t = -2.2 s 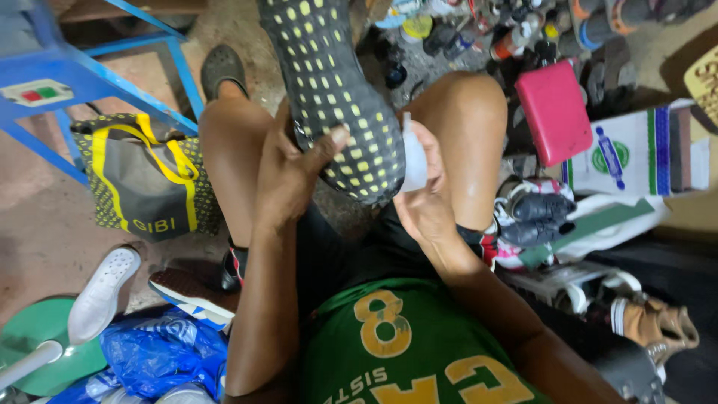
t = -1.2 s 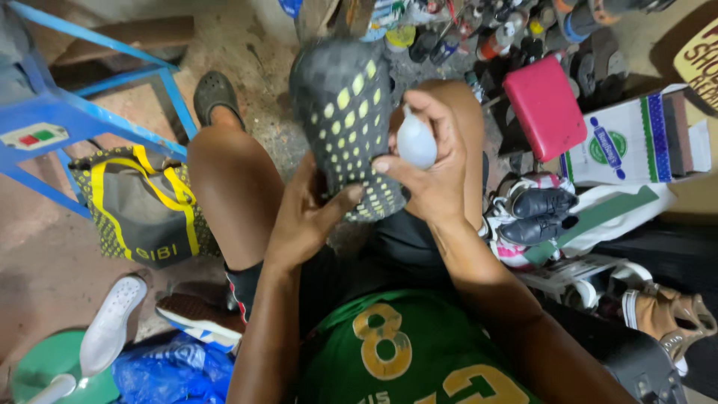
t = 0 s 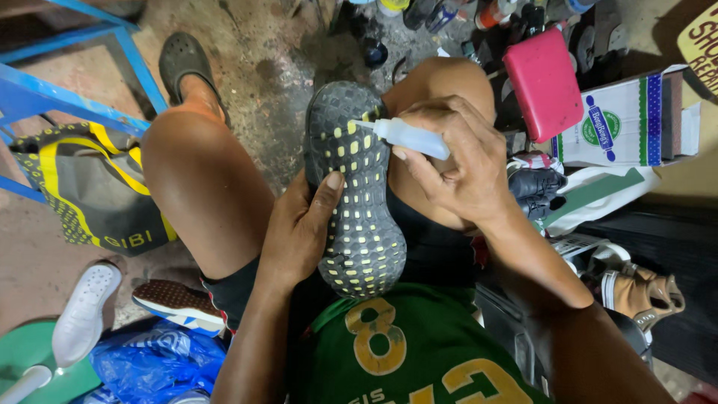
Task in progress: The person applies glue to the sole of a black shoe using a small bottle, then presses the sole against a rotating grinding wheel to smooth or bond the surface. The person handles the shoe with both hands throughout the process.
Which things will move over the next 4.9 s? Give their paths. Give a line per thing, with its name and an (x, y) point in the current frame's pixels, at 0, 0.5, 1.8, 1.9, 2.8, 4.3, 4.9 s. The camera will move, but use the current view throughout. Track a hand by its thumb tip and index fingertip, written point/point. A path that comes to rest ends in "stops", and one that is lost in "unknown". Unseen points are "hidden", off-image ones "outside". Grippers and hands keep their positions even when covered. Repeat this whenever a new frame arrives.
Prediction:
black shoe with yellow-dotted sole: (355, 189) (357, 186) (350, 170) (349, 170) (345, 167) (335, 157) (334, 155)
small translucent glue bottle: (412, 138) (418, 124) (385, 123) (377, 124) (407, 129) (408, 172) (406, 173)
left hand: (336, 173)/(347, 167) (330, 161)/(351, 165) (327, 148)/(344, 155) (327, 150)/(344, 154) (321, 148)/(338, 157) (319, 145)/(330, 152) (321, 144)/(326, 151)
right hand: (396, 145)/(412, 118) (401, 135)/(415, 108) (370, 136)/(378, 107) (363, 135)/(372, 107) (394, 143)/(402, 115) (398, 181)/(405, 153) (397, 182)/(402, 156)

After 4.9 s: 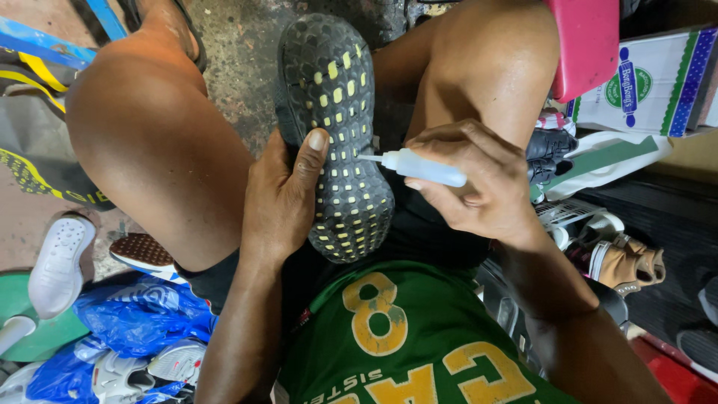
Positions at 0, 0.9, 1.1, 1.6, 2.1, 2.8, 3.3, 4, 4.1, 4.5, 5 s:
black shoe with yellow-dotted sole: (334, 139) (344, 150) (343, 147) (356, 152) (356, 132) (320, 177) (459, 181) (550, 184) (565, 186) (543, 201) (549, 205)
small translucent glue bottle: (424, 168) (456, 172) (481, 156) (436, 159) (438, 140) (533, 163) (569, 128) (629, 167) (644, 178) (666, 219) (653, 213)
left hand: (319, 129)/(323, 127) (327, 147)/(331, 135) (313, 153)/(325, 113) (349, 188)/(345, 135) (355, 172)/(348, 119) (373, 227)/(345, 169) (437, 254)/(423, 162) (542, 278)/(550, 262) (540, 296)/(548, 273) (486, 298)/(495, 232) (501, 336)/(512, 253)
right hand: (411, 177)/(422, 149) (444, 181)/(457, 158) (494, 166)/(491, 141) (392, 185)/(424, 138) (388, 157)/(429, 121) (523, 185)/(523, 142) (540, 154)/(539, 124) (581, 190)/(615, 148) (592, 198)/(631, 159) (611, 238)/(656, 189) (580, 247)/(638, 181)

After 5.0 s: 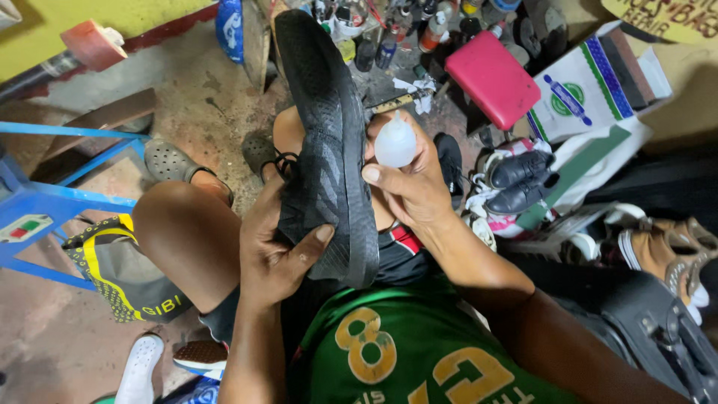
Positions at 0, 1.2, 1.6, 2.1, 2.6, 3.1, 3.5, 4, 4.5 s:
black shoe with yellow-dotted sole: (328, 155) (186, 164) stops
small translucent glue bottle: (395, 141) (277, 157) (250, 210) (271, 178) (284, 152) (284, 160) (280, 170) (286, 172) (289, 168)
small glue bottle cap: hidden hidden hidden (241, 199) (251, 169) (241, 172) (234, 175) (244, 169) (251, 167)
left hand: (325, 231)/(306, 180) (19, 305)/(112, 245) (12, 316)/(121, 190) (244, 199)/(220, 183) (254, 184)/(222, 169) (215, 179)/(212, 177) (228, 170)/(216, 154) (242, 166)/(219, 162) (243, 157)/(222, 159)
right hand: (366, 174)/(378, 129) (277, 169)/(266, 157) (238, 232)/(234, 205) (262, 205)/(258, 184) (279, 163)/(268, 153) (284, 169)/(274, 155) (273, 190)/(268, 155) (277, 181)/(271, 178) (278, 176)/(271, 175)

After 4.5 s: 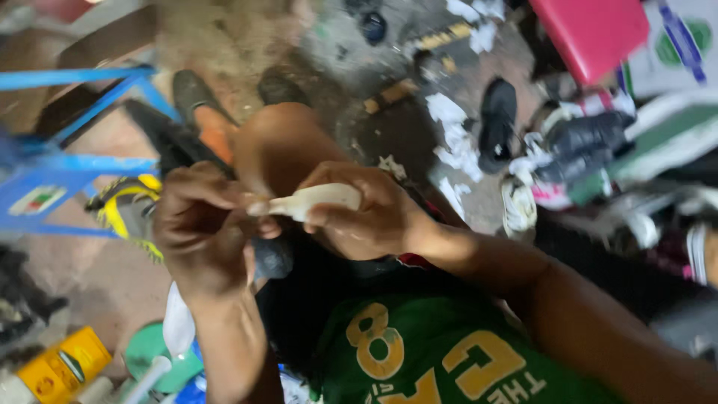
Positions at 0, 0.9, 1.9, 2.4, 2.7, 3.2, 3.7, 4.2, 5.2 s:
black shoe with yellow-dotted sole: (191, 157) (207, 184) (137, 210) (124, 169) (172, 173) (137, 174) (186, 136) (194, 118) (124, 68)
small translucent glue bottle: (322, 201) (408, 98) (403, 135) (397, 129) hidden hidden hidden hidden hidden
small glue bottle cap: (273, 206) (393, 83) hidden hidden hidden hidden hidden hidden hidden
left hand: (263, 195)/(235, 203) (250, 249)/(212, 245) (120, 287)/(119, 290) (132, 228)/(113, 231) (80, 240)/(111, 213) (156, 250)/(137, 243) (45, 250)/(59, 239) outside/(33, 202) (77, 68)/(96, 53)
right hand: (308, 217)/(299, 206) (395, 102)/(399, 89) (392, 134)/(413, 116) (386, 133)/(405, 124) (383, 82)/(397, 48) (221, 235)/(201, 183) (205, 151)/(214, 162) (217, 140)/(218, 133) (97, 76)/(120, 63)

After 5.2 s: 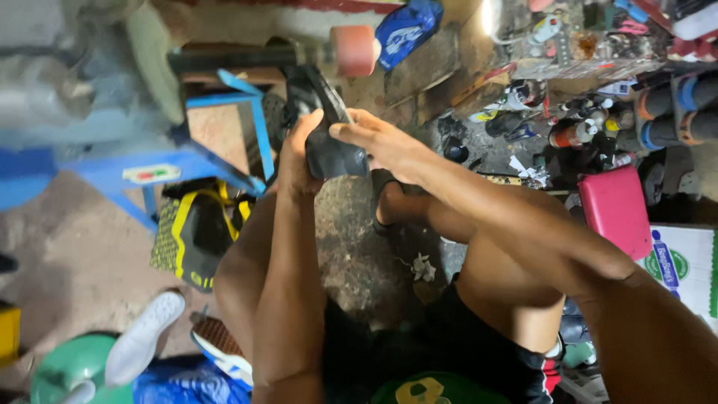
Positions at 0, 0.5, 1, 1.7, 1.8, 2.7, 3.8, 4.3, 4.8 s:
black shoe with yellow-dotted sole: (323, 118) (319, 93) (323, 93) (327, 104) (327, 104) (319, 92) (323, 99) (326, 105) (320, 95)
left hand: (314, 110)/(332, 107) (306, 95)/(319, 90) (312, 91)/(328, 88) (316, 106)/(335, 101) (313, 105)/(331, 101) (304, 91)/(321, 89) (313, 101)/(335, 100) (315, 106)/(335, 104) (305, 96)/(320, 93)
right hand: (336, 128)/(334, 117) (338, 103)/(337, 97) (342, 101)/(337, 97) (350, 112)/(344, 107) (354, 104)/(344, 109) (343, 91)/(346, 108) (353, 105)/(339, 109) (353, 113)/(346, 108) (344, 98)/(338, 98)

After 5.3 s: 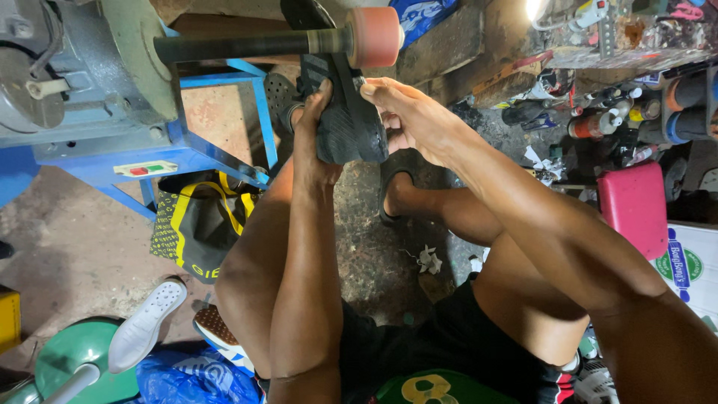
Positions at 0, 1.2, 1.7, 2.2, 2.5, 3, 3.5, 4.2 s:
black shoe with yellow-dotted sole: (337, 85) (348, 128) (351, 133) (353, 132) (350, 127) (344, 99) (348, 108) (360, 131)
left hand: (322, 84)/(341, 85) (341, 139)/(362, 129) (347, 151)/(358, 140) (347, 148)/(359, 136) (337, 135)/(360, 132) (325, 101)/(352, 93) (330, 111)/(354, 104) (336, 122)/(347, 128)
right hand: (367, 88)/(358, 93) (393, 135)/(372, 134) (369, 120)/(375, 122) (371, 110)/(369, 111) (365, 100)/(359, 98) (361, 79)/(357, 91) (365, 86)/(349, 84) (363, 113)/(352, 100)

